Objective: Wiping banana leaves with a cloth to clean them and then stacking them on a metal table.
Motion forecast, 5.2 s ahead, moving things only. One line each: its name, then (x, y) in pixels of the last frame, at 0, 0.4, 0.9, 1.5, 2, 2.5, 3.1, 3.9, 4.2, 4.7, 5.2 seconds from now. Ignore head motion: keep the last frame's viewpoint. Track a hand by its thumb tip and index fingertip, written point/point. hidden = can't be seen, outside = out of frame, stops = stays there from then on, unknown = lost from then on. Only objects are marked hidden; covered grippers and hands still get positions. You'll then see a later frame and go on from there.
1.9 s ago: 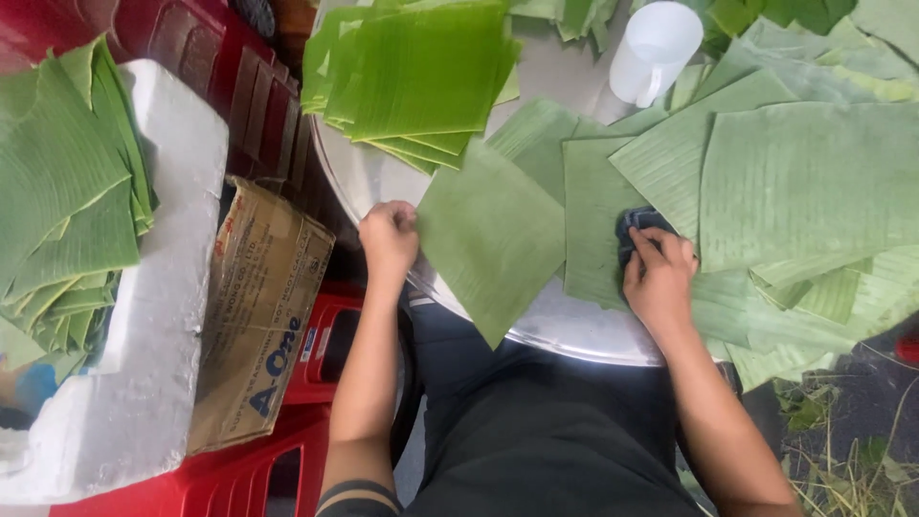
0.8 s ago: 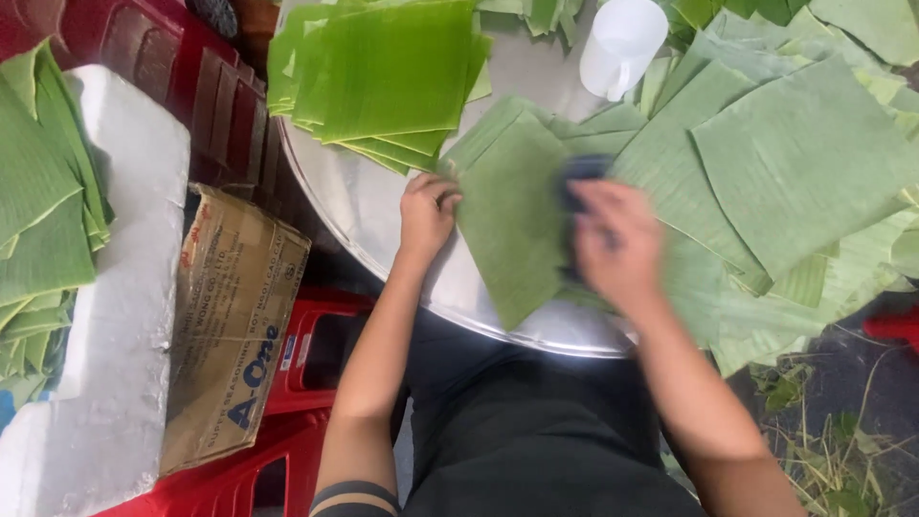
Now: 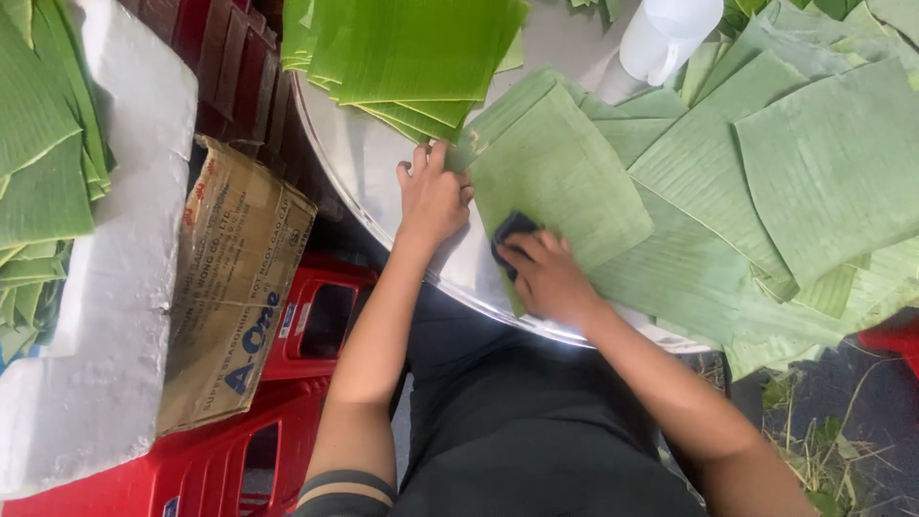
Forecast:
dark blue cloth: (514, 240) (528, 299) (528, 141) (546, 133) (550, 164) (535, 207) (555, 245) (580, 215) (647, 238) (655, 248) (655, 249)
light green banana leaf square: (557, 194) (558, 195) (541, 206) (540, 209) (545, 205) (549, 204) (551, 195) (548, 206) (546, 205) (545, 209) (462, 67)
left hand: (470, 194)/(467, 189) (481, 214)/(469, 184) (475, 215)/(464, 194) (470, 215)/(460, 195) (471, 214)/(459, 186) (469, 212)/(460, 186) (470, 212)/(463, 185) (472, 215)/(463, 184) (474, 215)/(464, 181) (467, 181)/(466, 177) (351, 83)/(369, 65)
right hand: (519, 276)/(499, 253) (533, 303)/(516, 294) (530, 146)/(517, 133) (543, 151)/(536, 135) (545, 188)/(537, 170) (524, 238)/(521, 211) (547, 273)/(543, 248) (574, 247)/(562, 223) (641, 269)/(634, 247) (647, 276)/(637, 261) (649, 276)/(640, 264)

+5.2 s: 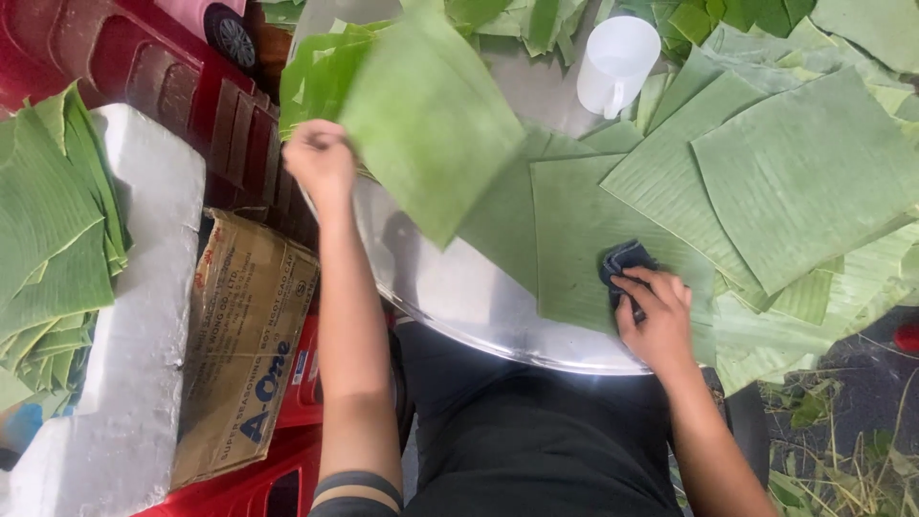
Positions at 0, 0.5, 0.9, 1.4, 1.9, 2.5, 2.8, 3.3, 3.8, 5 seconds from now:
dark blue cloth: (626, 269) (627, 270) (627, 270) (625, 268) (624, 270) (580, 308) (533, 282) (484, 218) (512, 303) (498, 278)
light green banana leaf square: (431, 122) (400, 123) stops
split banana leaf square with a dark glossy side: (615, 244) (615, 244) (615, 244) (615, 244) (615, 244) (574, 296) (571, 297) (558, 259) (565, 277) (570, 289)
left hand: (333, 148)/(345, 132) (378, 215)/(373, 218) (394, 310)/(353, 283) (452, 332)/(424, 310) (452, 332)/(424, 310) (519, 340)/(514, 273) (486, 301)/(464, 221) (490, 289)/(450, 195) (486, 285)/(455, 195) (470, 270)/(461, 250)
right hand: (624, 295)/(614, 284) (624, 297)/(613, 286) (624, 295)/(614, 283) (625, 292)/(614, 279) (623, 292)/(613, 279) (587, 334)/(577, 330) (536, 292)/(526, 284) (487, 236)/(466, 221) (526, 333)/(503, 331) (502, 282)/(488, 285)

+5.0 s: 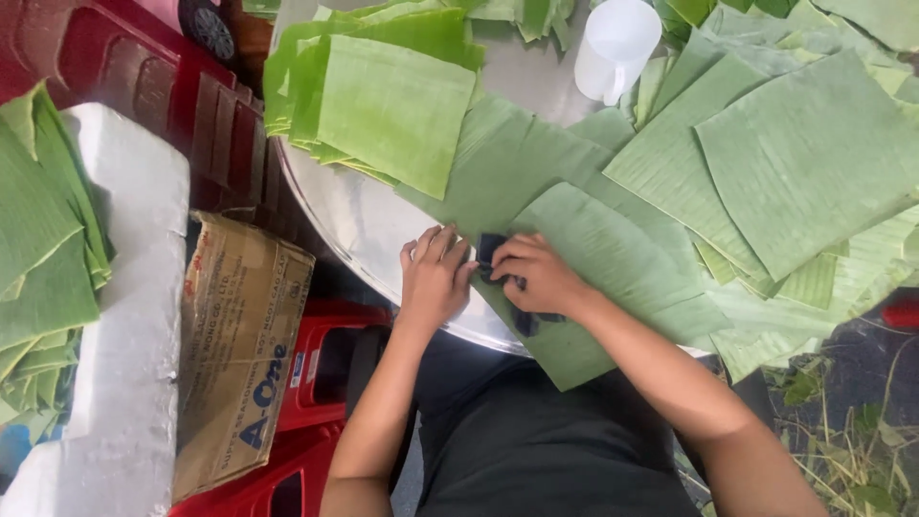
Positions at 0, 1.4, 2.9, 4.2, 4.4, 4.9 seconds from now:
dark blue cloth: (505, 273) (532, 239) (474, 255) (527, 195) (464, 218) (480, 213)
split banana leaf square with a dark glossy side: (586, 284) (540, 261) (550, 250) (549, 251) (552, 250) (550, 266)
left hand: (475, 265)/(466, 245) (433, 228)/(435, 220) (428, 251)/(438, 239) (457, 277)/(434, 242) (450, 275)/(434, 245) (455, 276)/(437, 237)
right hand: (509, 277)/(495, 281) (533, 238)/(528, 242) (489, 294)/(465, 278) (527, 195)/(522, 185) (469, 237)/(451, 222) (484, 234)/(472, 226)

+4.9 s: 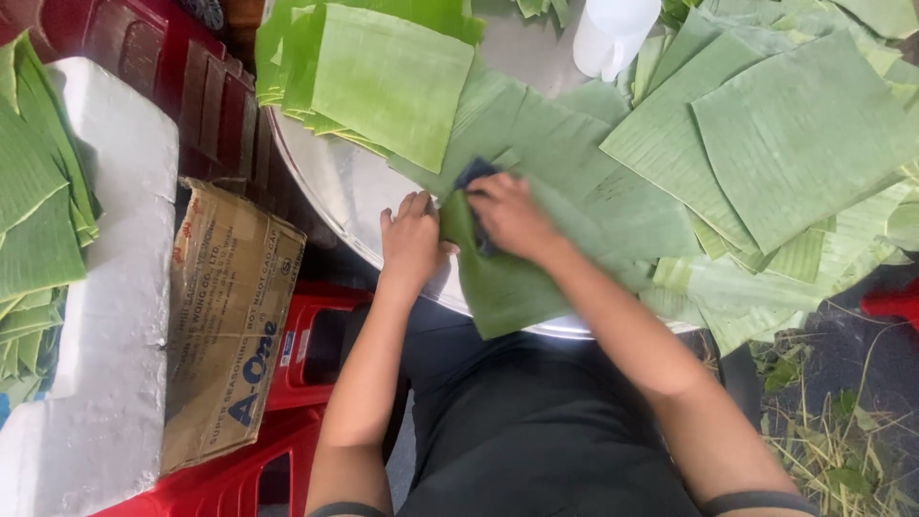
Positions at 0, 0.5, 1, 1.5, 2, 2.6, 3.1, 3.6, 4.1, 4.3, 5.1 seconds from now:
dark blue cloth: (477, 190) (465, 192) (557, 185) (531, 207) (467, 173) (484, 168) (447, 204) (456, 177) (506, 163) (476, 234) (490, 258)
split banana leaf square with a dark glossy side: (546, 244) (549, 232) (533, 228) (534, 229) (534, 227) (537, 228) (518, 223) stops
left hand: (451, 251)/(433, 213) (461, 250)/(446, 210) (469, 245)/(454, 226) (442, 232)/(438, 217) (473, 252)/(446, 226) (478, 273)/(446, 224) (446, 266)/(422, 216) (449, 264)/(424, 214) (449, 264)/(423, 216) (448, 262)/(424, 215) (490, 328)/(467, 282)
right hand: (480, 211)/(468, 203) (469, 193)/(457, 192) (576, 165)/(566, 149) (527, 191)/(521, 177) (471, 193)/(460, 189) (488, 192)/(474, 180) (452, 231)/(434, 217) (459, 199)/(445, 190) (512, 172)/(501, 165) (471, 265)/(466, 247) (481, 291)/(475, 270)

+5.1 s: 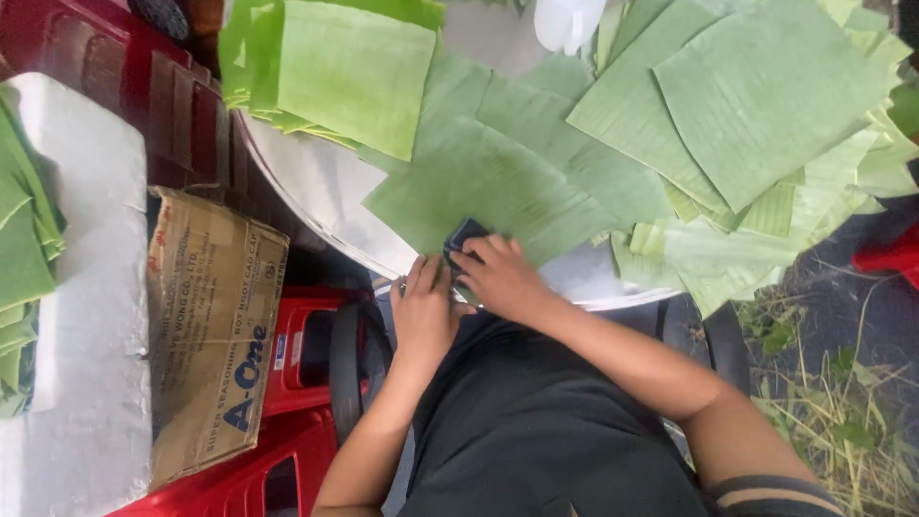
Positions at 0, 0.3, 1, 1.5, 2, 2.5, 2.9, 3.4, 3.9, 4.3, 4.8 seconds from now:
dark blue cloth: (467, 243) (542, 198) (611, 201) (732, 245) (696, 241) (620, 275) (604, 277) (606, 267) (584, 247) (412, 170) (389, 163)
split banana leaf square with a dark glossy side: (485, 204) (475, 207) (482, 209) (507, 248) (455, 129) (470, 163) (461, 159) (467, 166) (465, 163) (466, 159) (473, 164)
left hand: (472, 312)/(446, 268) (470, 313)/(448, 269) (474, 313)/(477, 303) (403, 261)/(419, 266) (294, 125)/(297, 120) (383, 167)/(368, 151) (488, 269)/(492, 265) (486, 286)/(487, 272) (472, 277)/(467, 266) (377, 187)/(371, 171) (382, 195)/(382, 191)
right hand: (460, 276)/(453, 256) (539, 222)/(532, 206) (615, 188)/(608, 168) (769, 222)/(768, 198) (720, 218)/(720, 195) (612, 256)/(606, 232) (598, 258)/(589, 239) (600, 242)/(592, 224) (577, 223)/(570, 206) (407, 176)/(387, 149) (404, 186)/(384, 178)

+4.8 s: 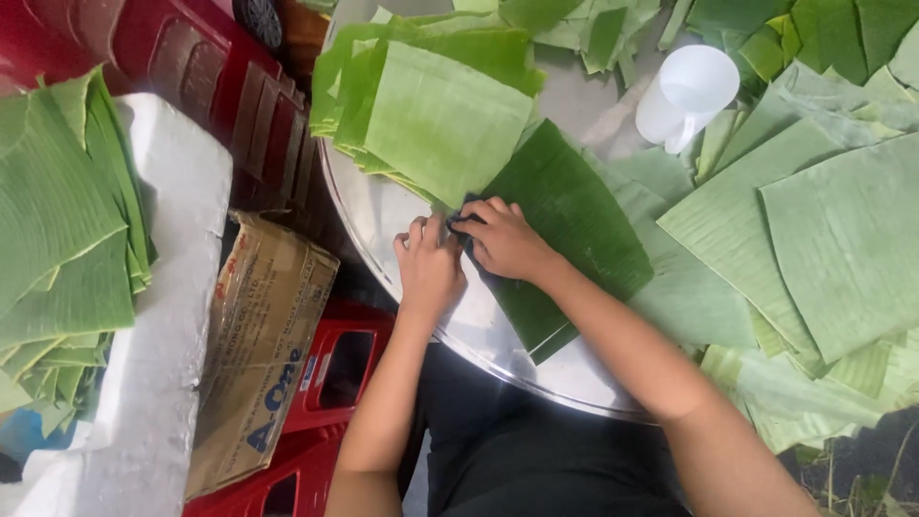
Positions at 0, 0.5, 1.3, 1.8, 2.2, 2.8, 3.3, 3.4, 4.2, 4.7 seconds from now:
dark blue cloth: (468, 218) (537, 162) (502, 246) (512, 255) (527, 284) (583, 180) (562, 324) (602, 330) (654, 348) (686, 385)
split banana leaf square with a dark glossy side: (554, 237) (535, 244) (552, 238) (557, 239) (555, 230) (550, 241) (553, 237) (553, 243) (557, 253) (577, 268)
left hand: (457, 252)/(456, 247) (467, 246)/(456, 250) (476, 273)/(466, 267) (532, 344)/(505, 307) (522, 342)/(507, 315) (533, 356)/(509, 324) (527, 356)/(507, 324) (525, 361)/(502, 322) (520, 357)/(522, 348) (517, 363)/(516, 357)
right hand: (478, 244)/(460, 232) (540, 160)/(527, 141) (498, 278)/(489, 253) (511, 269)/(503, 265) (524, 321)/(512, 308) (568, 200)/(565, 191) (554, 338)/(546, 321) (599, 323)/(587, 300) (645, 328)/(628, 304) (687, 368)/(678, 346)

